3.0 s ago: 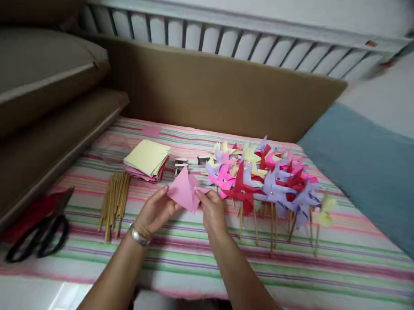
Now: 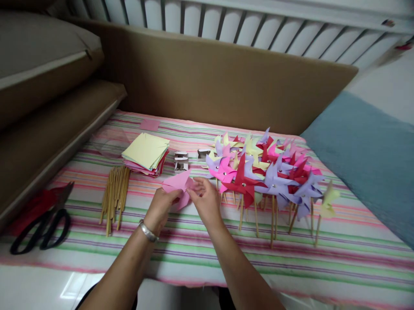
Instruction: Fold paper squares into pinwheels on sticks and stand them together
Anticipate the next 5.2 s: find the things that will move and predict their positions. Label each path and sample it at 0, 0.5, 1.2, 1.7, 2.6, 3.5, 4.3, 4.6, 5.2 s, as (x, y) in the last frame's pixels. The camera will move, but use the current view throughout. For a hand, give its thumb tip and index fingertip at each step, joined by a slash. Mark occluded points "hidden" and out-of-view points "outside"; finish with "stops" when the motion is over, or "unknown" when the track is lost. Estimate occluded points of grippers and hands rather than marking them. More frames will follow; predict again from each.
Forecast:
pink paper pinwheel: (180, 187) (184, 192) (174, 183) (170, 182) (183, 186) (191, 203) (187, 190) (176, 185) (173, 186)
left hand: (186, 191)/(185, 186) (187, 196)/(187, 194) (174, 184)/(171, 185) (170, 182)/(168, 183) (184, 191)/(182, 194) (190, 205)/(188, 206) (188, 189)/(187, 187) (175, 183)/(174, 181) (175, 186)/(174, 185)
right hand: (189, 189)/(193, 179) (188, 195)/(193, 174) (192, 187)/(196, 174) (182, 197)/(173, 192) (185, 193)/(185, 195) (191, 203)/(186, 192) (190, 187)/(193, 177) (191, 186)/(193, 177) (186, 197)/(174, 198)

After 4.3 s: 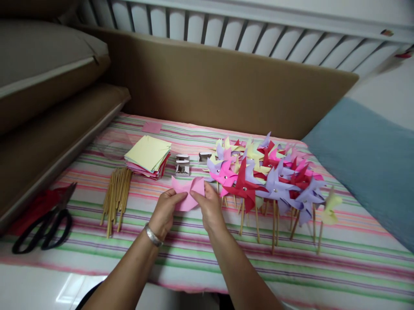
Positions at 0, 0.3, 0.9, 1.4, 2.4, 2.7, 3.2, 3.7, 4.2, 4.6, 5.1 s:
pink paper pinwheel: (188, 193) (177, 187) (175, 188) (175, 189) (182, 193) (183, 192) (190, 202) (193, 197) (189, 192) (177, 189) (171, 186)
left hand: (189, 192)/(188, 190) (176, 186)/(176, 184) (176, 189)/(176, 188) (180, 190)/(180, 188) (187, 195)/(186, 194) (187, 195)/(187, 195) (191, 208)/(190, 210) (189, 192)/(188, 186) (193, 193)/(193, 189) (178, 187)/(177, 187) (172, 185)/(169, 187)
right hand: (191, 190)/(194, 180) (193, 189)/(195, 180) (187, 200)/(175, 200) (185, 198)/(180, 200) (188, 196)/(188, 198) (189, 196)/(188, 198) (195, 206)/(186, 190) (195, 195)/(196, 181) (193, 191)/(196, 180) (194, 192)/(193, 183) (188, 199)/(181, 196)

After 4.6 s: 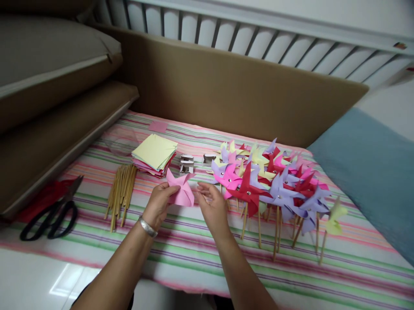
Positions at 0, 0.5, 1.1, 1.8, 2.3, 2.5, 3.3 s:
pink paper pinwheel: (182, 189) (176, 185) (178, 187) (187, 193) (188, 194) (186, 193) (171, 195)
left hand: (183, 186)/(181, 186) (177, 184)/(173, 186) (182, 188)/(180, 188) (192, 195)/(191, 193) (193, 197)/(192, 195) (185, 192)/(184, 193) (174, 193)/(173, 195)
right hand: (198, 192)/(198, 184) (192, 198)/(185, 195) (188, 200)/(184, 200) (193, 197)/(192, 199) (193, 197)/(193, 199) (196, 194)/(194, 192) (182, 166)/(186, 165)

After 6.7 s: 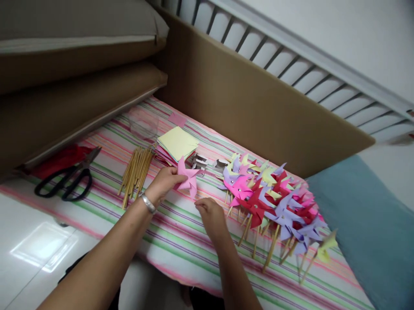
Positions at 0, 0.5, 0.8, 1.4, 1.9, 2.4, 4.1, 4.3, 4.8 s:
pink paper pinwheel: (189, 178) (209, 184) (212, 186) (209, 186) (209, 187) (210, 189) (211, 192) (207, 187) (205, 202)
small metal pin: (195, 204) (214, 193) (214, 192) (211, 191) hidden hidden hidden (209, 189) (200, 187)
left hand: (189, 178)/(189, 177) (212, 186)/(210, 184) (217, 189)/(215, 188) (213, 190)/(213, 188) (214, 191)/(214, 190) (215, 192)/(214, 191) (217, 194)/(214, 190) (212, 187)/(210, 184) (203, 201)/(205, 197)
right hand: (200, 205)/(195, 205) (217, 195)/(214, 194) (216, 194)/(213, 193) (214, 193)/(211, 193) (213, 194)/(211, 192) (214, 193)/(212, 192) (217, 195)/(221, 184) (227, 192)/(230, 181) unknown

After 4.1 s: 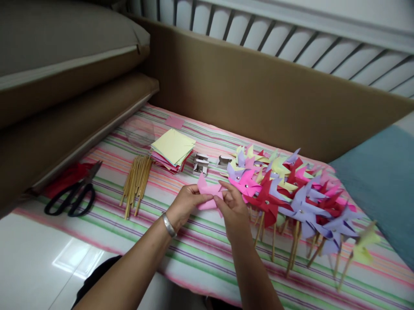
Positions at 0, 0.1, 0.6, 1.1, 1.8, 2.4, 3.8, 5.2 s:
pink paper pinwheel: (210, 193) (199, 188) (93, 214) (113, 196) (208, 200) (258, 208) (252, 203) (251, 202)
wooden stick: hidden hidden hidden (168, 217) (217, 220) (239, 205) (228, 196) (228, 195)
small metal pin: hidden (207, 190) (192, 191) (171, 192) (208, 200) hidden hidden hidden
left hand: (216, 195)/(215, 191) (208, 188)/(208, 185) (185, 207)/(190, 203) (170, 189)/(175, 188) (208, 200)/(209, 198) (230, 202)/(234, 201) (224, 197)/(224, 196) (222, 196)/(224, 196)
right hand: (217, 196)/(221, 183) (227, 191)/(231, 179) unknown

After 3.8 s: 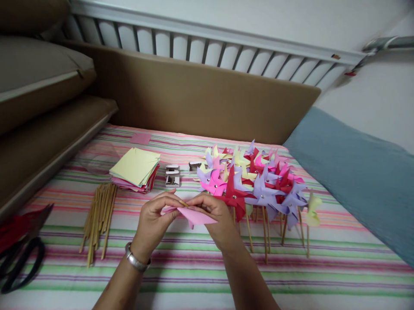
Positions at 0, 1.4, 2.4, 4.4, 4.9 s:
pink paper pinwheel: (191, 215) (190, 215) (186, 210) (353, 192) (320, 179)
wooden stick: (188, 208) (188, 207) hidden (322, 205) (299, 193)
left hand: (184, 210)/(184, 208) (183, 209)/(184, 209) (177, 206)/(173, 207) unknown
right hand: (188, 205)/(186, 206) (187, 206)/(185, 207) (188, 210)/(181, 203) (327, 210)/(324, 209) (303, 196)/(303, 196)

